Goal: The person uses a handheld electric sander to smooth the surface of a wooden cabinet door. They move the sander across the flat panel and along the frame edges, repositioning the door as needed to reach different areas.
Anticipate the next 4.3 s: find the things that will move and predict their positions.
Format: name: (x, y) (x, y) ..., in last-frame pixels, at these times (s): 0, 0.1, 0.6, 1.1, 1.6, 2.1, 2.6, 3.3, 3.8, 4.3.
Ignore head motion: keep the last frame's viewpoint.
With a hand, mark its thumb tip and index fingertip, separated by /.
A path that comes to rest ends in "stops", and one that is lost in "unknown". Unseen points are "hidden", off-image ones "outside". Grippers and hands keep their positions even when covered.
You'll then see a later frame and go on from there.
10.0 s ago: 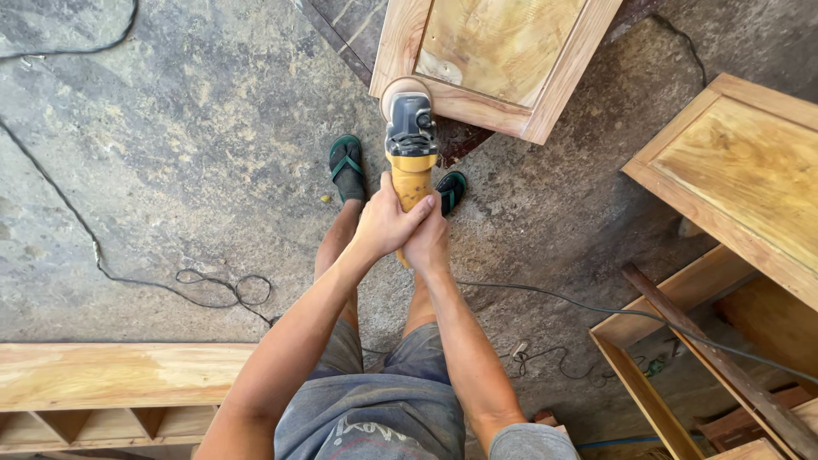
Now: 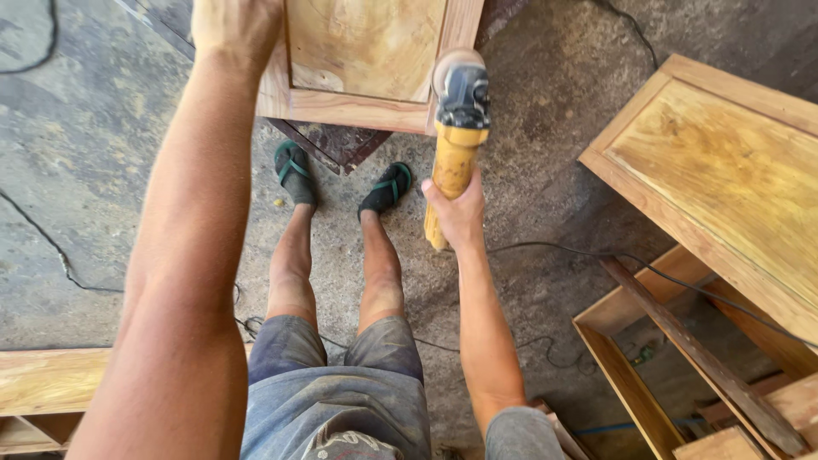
yellow and black electric sander: (460, 134) (454, 157) (481, 176) (529, 127) (633, 40) outside outside outside outside outside
wooden cabinet door with pale sanded frame: (368, 32) (365, 21) outside outside outside outside outside outside outside outside
left hand: (255, 3)/(256, 2) outside/(243, 2) outside (207, 1)/outside outside outside outside (240, 43)/(201, 59) (261, 46)/(232, 59) outside
right hand: (426, 187)/(451, 165) (422, 202)/(448, 180) (434, 222)/(455, 199) (480, 185)/(502, 160) (554, 124)/(578, 96) outside outside outside outside (330, 9)/outside

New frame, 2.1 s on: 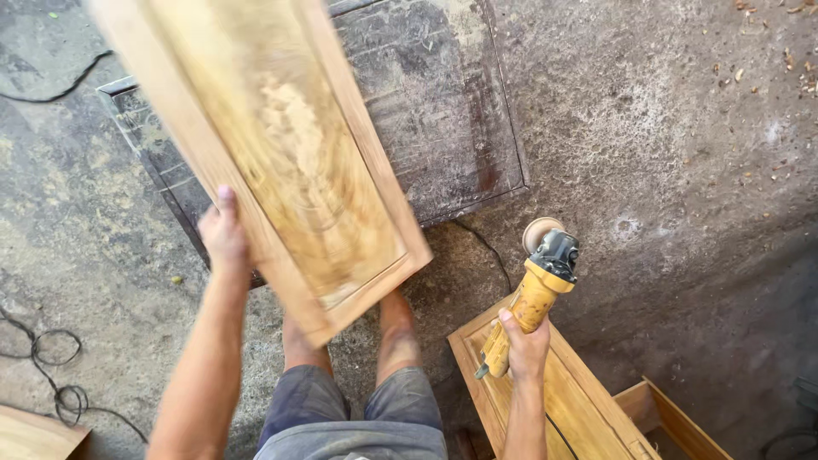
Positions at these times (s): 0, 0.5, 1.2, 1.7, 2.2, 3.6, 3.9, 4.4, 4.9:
yellow and black electric sander: (544, 281) (561, 252) (390, 212) (356, 210) (332, 217) (314, 231) (326, 232) (340, 221) (315, 256)
wooden cabinet door with pale sanded frame: (288, 141) (341, 181) (350, 170) (386, 153) (410, 152) stops
left hand: (224, 187)/(244, 190) (387, 233)/(408, 244) (270, 243)/(236, 238) (272, 234)/(245, 229) (336, 242)/(333, 231) (324, 239)/(331, 240) (337, 240)/(338, 242) (352, 231)/(349, 234) (313, 258)/(327, 260)
right hand: (505, 311)/(520, 297) (522, 293)/(538, 273) (381, 270)/(393, 248) (347, 264)/(360, 245) (337, 259)/(346, 236) (336, 270)/(335, 243) (339, 271)/(340, 249) (357, 261)/(356, 236) (338, 282)/(330, 252)

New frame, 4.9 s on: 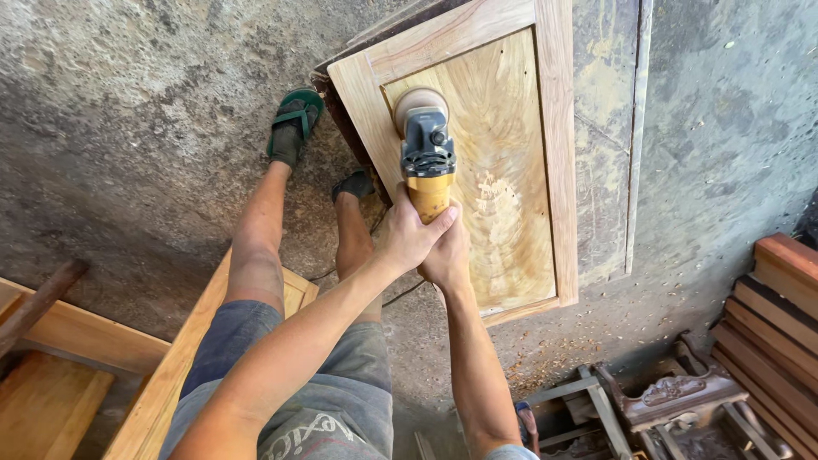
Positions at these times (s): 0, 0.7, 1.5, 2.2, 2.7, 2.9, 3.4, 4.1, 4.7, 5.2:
yellow and black electric sander: (428, 178) (432, 178) (432, 171) (471, 159) (465, 190) (433, 156) (479, 188) (486, 149) (489, 165) (504, 169)
left hand: (454, 211)/(420, 186) (465, 209)/(430, 184) (470, 200)/(436, 173) (494, 199)/(458, 172) (482, 223)/(450, 188) (461, 203)/(430, 171) (489, 221)/(458, 191) (508, 189)/(472, 157) (513, 198)/(482, 158) (511, 204)/(482, 167)
right hand: (412, 223)/(438, 197) (421, 222)/(446, 192) (425, 215)/(443, 186) (445, 209)/(468, 188) (436, 223)/(456, 205) (419, 208)/(435, 191) (448, 224)/(465, 210) (470, 200)/(494, 176) (478, 197)/(496, 177) (478, 196)/(485, 187)

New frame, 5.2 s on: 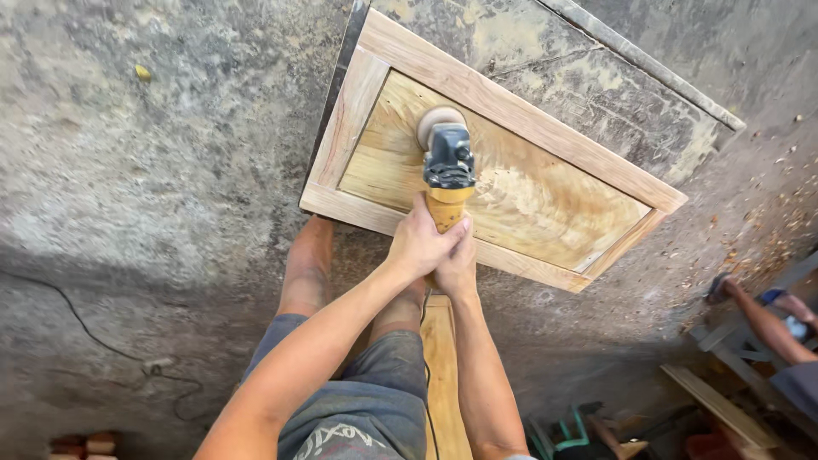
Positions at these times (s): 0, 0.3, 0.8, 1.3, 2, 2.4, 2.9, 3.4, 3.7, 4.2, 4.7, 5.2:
yellow and black electric sander: (449, 189) (414, 183) (397, 165) (434, 174) (442, 174) (412, 166) (494, 197) (502, 205) (525, 223) (534, 223) (517, 217) (556, 240)
left hand: (466, 222)/(429, 197) (442, 218)/(407, 191) (432, 204)/(401, 177) (452, 213)/(415, 185) (458, 213)/(421, 183) (444, 206)/(410, 174) (506, 235)/(466, 207) (519, 243)/(483, 209) (537, 257)/(504, 226) (549, 260)/(516, 227) (546, 257)/(521, 227) (562, 278)/(529, 247)
right hand: (431, 230)/(442, 214) (414, 226)/(425, 207) (403, 212)/(411, 194) (416, 219)/(430, 201) (420, 219)/(438, 203) (413, 223)/(425, 197) (468, 239)/(483, 222) (485, 248)/(499, 232) (503, 257)/(513, 242) (518, 262)/(529, 248) (502, 263)/(519, 244) (533, 271)/(538, 257)

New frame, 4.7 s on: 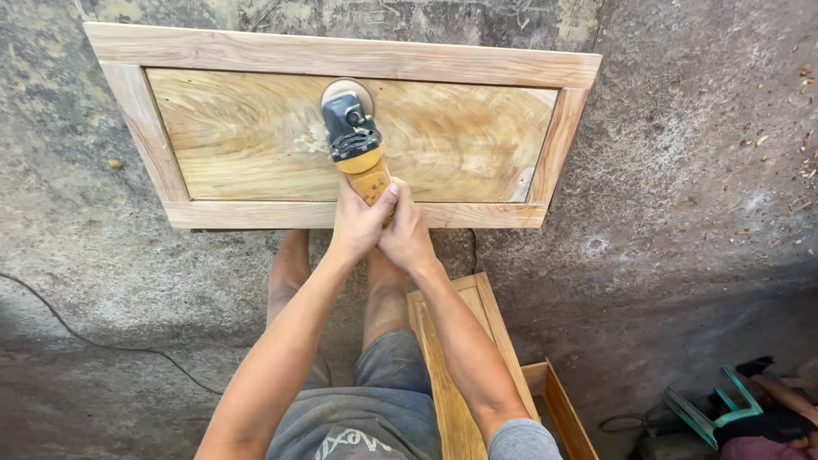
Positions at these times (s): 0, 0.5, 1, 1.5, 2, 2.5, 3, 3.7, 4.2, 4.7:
yellow and black electric sander: (358, 157) (443, 166) (307, 167) (231, 161) (244, 166) (245, 171) (309, 174) (328, 177) (237, 171) (280, 176)
left hand: (398, 189)/(376, 166) (457, 207)/(422, 185) (323, 204)/(301, 187) (243, 206)/(224, 179) (262, 206)/(243, 190) (266, 214)/(247, 200) (322, 218)/(302, 196) (348, 218)/(323, 205) (271, 210)/(252, 186) (310, 214)/(289, 195)
right hand: (374, 213)/(391, 186) (431, 210)/(442, 193) (304, 219)/(318, 197) (242, 214)/(260, 191) (248, 212)/(259, 195) (252, 223)/(264, 202) (308, 219)/(318, 211) (326, 224)/(336, 211) (266, 217)/(277, 198) (299, 231)/(312, 206)

